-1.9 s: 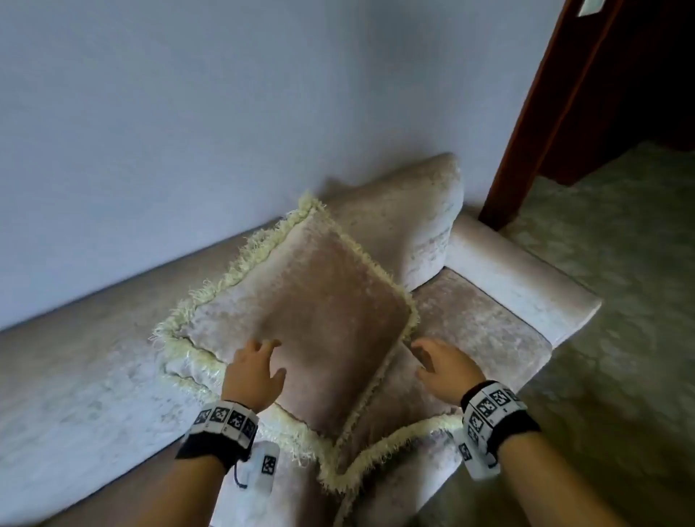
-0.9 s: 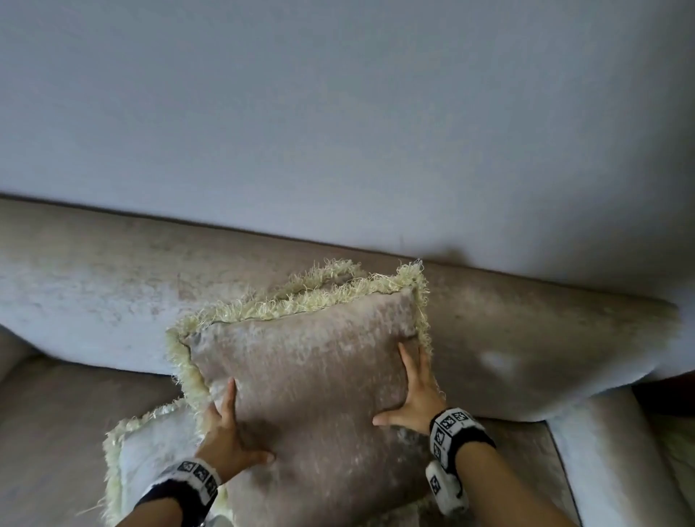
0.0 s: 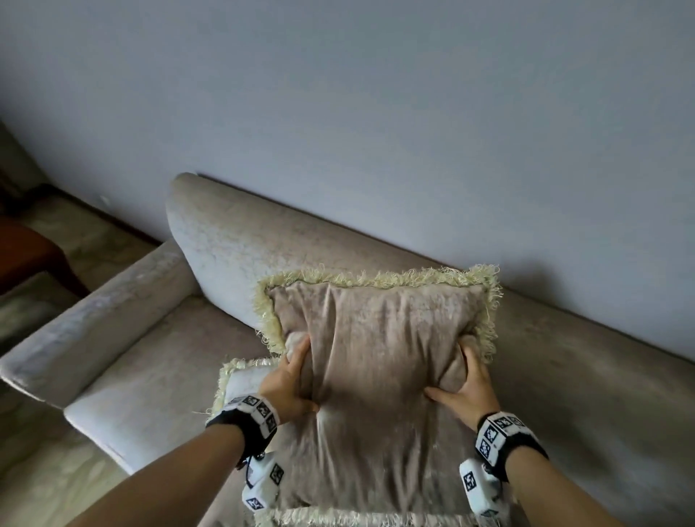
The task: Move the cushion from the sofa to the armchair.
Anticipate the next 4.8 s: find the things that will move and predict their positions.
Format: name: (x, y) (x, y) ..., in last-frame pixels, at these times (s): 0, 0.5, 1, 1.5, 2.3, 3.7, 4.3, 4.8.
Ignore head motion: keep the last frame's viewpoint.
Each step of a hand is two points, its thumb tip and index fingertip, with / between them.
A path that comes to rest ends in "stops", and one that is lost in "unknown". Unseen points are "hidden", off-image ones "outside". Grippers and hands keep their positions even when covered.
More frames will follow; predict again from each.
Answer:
taupe velvet fringed cushion: (378, 393) (83, 390) outside outside outside outside outside outside
left hand: (318, 408)/(305, 331) (14, 439)/outside outside outside outside outside outside outside
right hand: (422, 393)/(459, 338) (159, 363)/(200, 293) outside outside outside outside outside outside

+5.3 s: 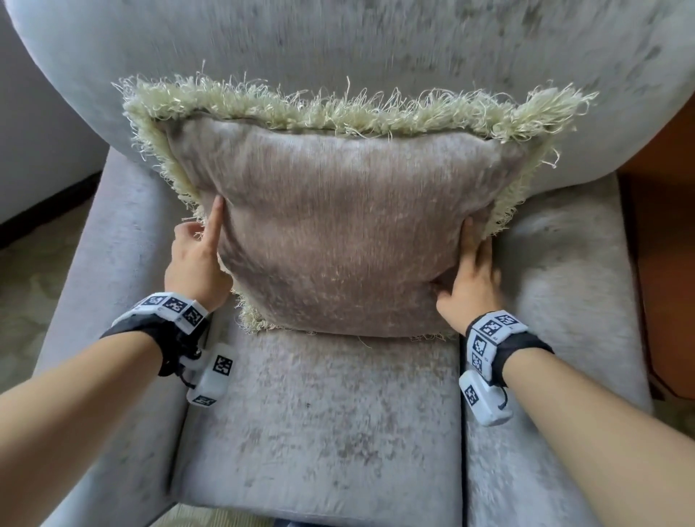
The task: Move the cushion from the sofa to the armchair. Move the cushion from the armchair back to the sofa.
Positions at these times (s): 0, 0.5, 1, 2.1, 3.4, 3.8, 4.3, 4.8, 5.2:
taupe velvet fringed cushion: (347, 221) (334, 229) (284, 249) hidden hidden hidden hidden hidden hidden
left hand: (218, 269)/(217, 198) (246, 301)/(294, 232) (255, 274)/(322, 214) unknown
right hand: (438, 288)/(469, 221) (428, 314)/(374, 260) (519, 333)/(525, 260) unknown

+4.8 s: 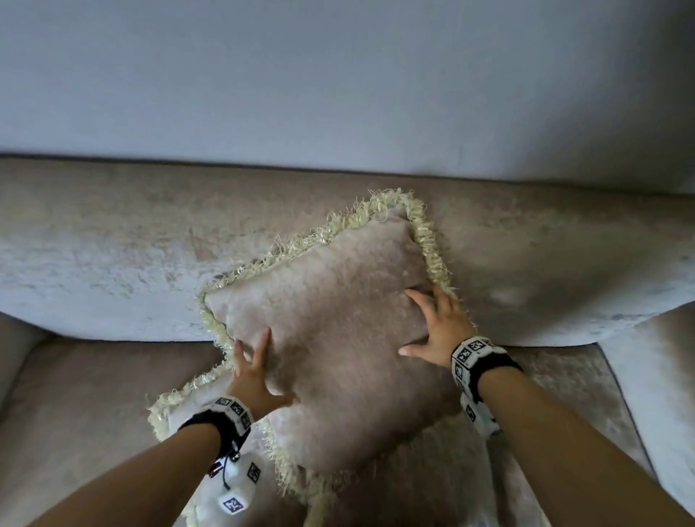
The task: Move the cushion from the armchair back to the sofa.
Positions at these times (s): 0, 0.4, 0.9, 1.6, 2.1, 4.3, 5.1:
taupe velvet fringed cushion: (339, 339) (343, 340) (338, 364) (175, 421) outside (113, 337) (97, 327)
left hand: (302, 407)/(267, 330) (307, 388)/(249, 328) (283, 404)/(240, 336) (35, 472)/outside outside outside outside/(27, 375)
right hand: (397, 352)/(407, 290) (392, 346)/(405, 292) (391, 354)/(405, 301) (218, 411)/(240, 355) outside (131, 379)/(122, 344) (115, 410)/(62, 377)

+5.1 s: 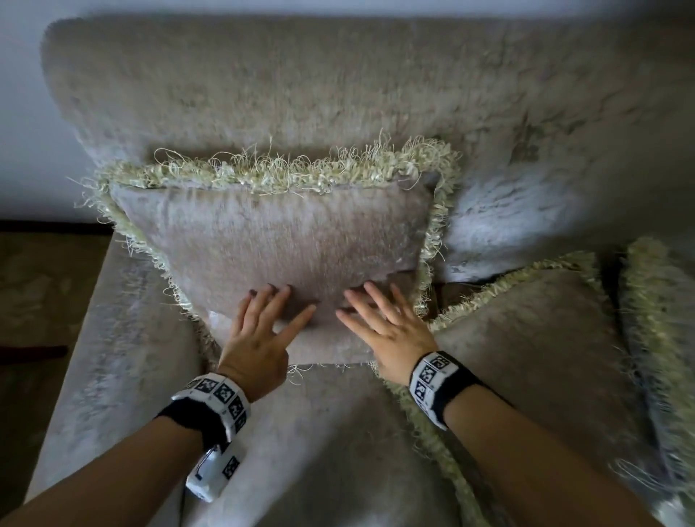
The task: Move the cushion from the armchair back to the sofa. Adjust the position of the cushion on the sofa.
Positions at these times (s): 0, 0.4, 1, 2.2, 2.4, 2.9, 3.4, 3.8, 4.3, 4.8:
taupe velvet fringed cushion: (665, 342) (665, 342) (665, 342) (665, 342) (665, 342) (665, 342) (679, 405) (673, 407) outside outside
left hand: (275, 347)/(305, 304) (264, 355)/(302, 302) (378, 349)/(395, 304) outside outside outside outside outside/(691, 327) outside outside
right hand: (387, 351)/(340, 309) (421, 351)/(393, 291) (538, 374)/(533, 337) outside outside outside outside outside outside outside

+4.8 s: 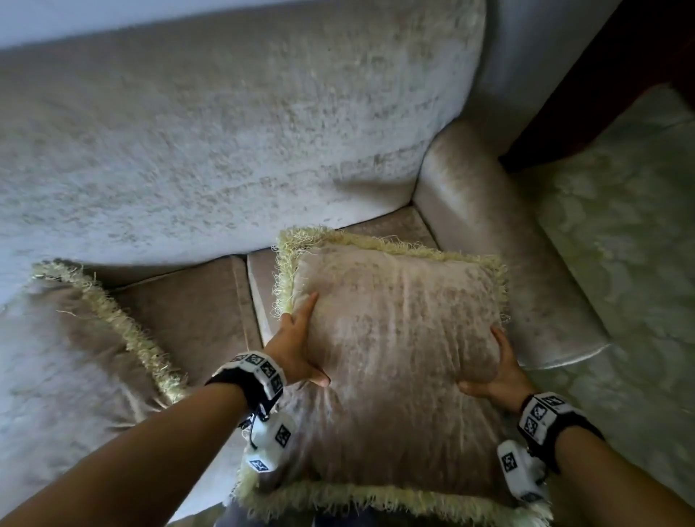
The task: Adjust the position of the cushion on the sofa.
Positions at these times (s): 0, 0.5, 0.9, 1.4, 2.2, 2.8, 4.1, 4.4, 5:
taupe velvet fringed cushion: (391, 369) (349, 294) (323, 222) (334, 144) (339, 178) (348, 176) (351, 176) (350, 176) (361, 183)
left hand: (332, 384)/(314, 290) (279, 323)/(241, 219) (243, 248)/(196, 133) (284, 203)/(234, 118) (280, 244)/(260, 210) (295, 245)/(285, 213) (291, 237)/(269, 189) (252, 252)/(249, 212) (169, 291)/(164, 273)
right hand: (454, 391)/(488, 326) (429, 291)/(454, 232) (404, 178)/(428, 131) (405, 153)/(422, 87) (396, 210)/(410, 176) (383, 201)/(398, 183) (400, 185)/(424, 156) (417, 194)/(424, 174) (315, 220)/(315, 207)

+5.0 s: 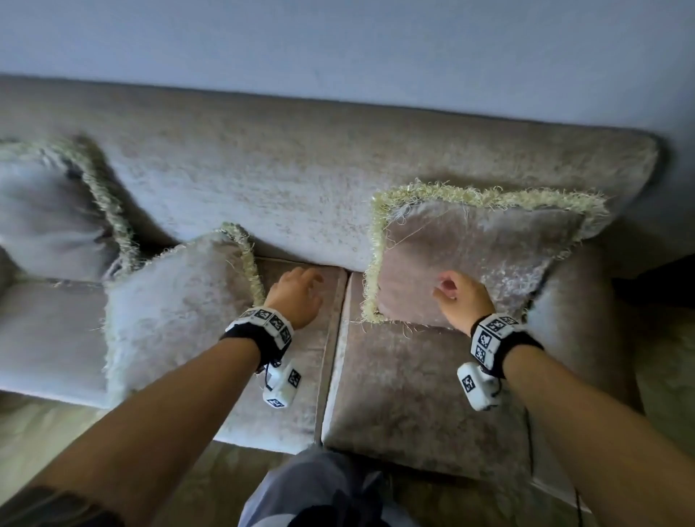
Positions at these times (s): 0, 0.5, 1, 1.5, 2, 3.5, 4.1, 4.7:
taupe velvet fringed cushion: (179, 310) (179, 310) (179, 310) (198, 328) (200, 321) (243, 215) (229, 209) (220, 212)
left hand: (321, 296)/(320, 282) (182, 315)/(181, 297) (138, 329)/(131, 295) (139, 333)/(123, 292) (141, 331)/(123, 284) (171, 241)/(169, 206) (198, 259)/(212, 234) (183, 258)/(196, 234)
right hand: (432, 291)/(435, 281) (292, 297)/(297, 283) (218, 314)/(233, 285) (213, 315)/(233, 270) (228, 315)/(239, 267) (292, 267)/(312, 240) (258, 268)/(260, 240) (287, 265)/(300, 247)

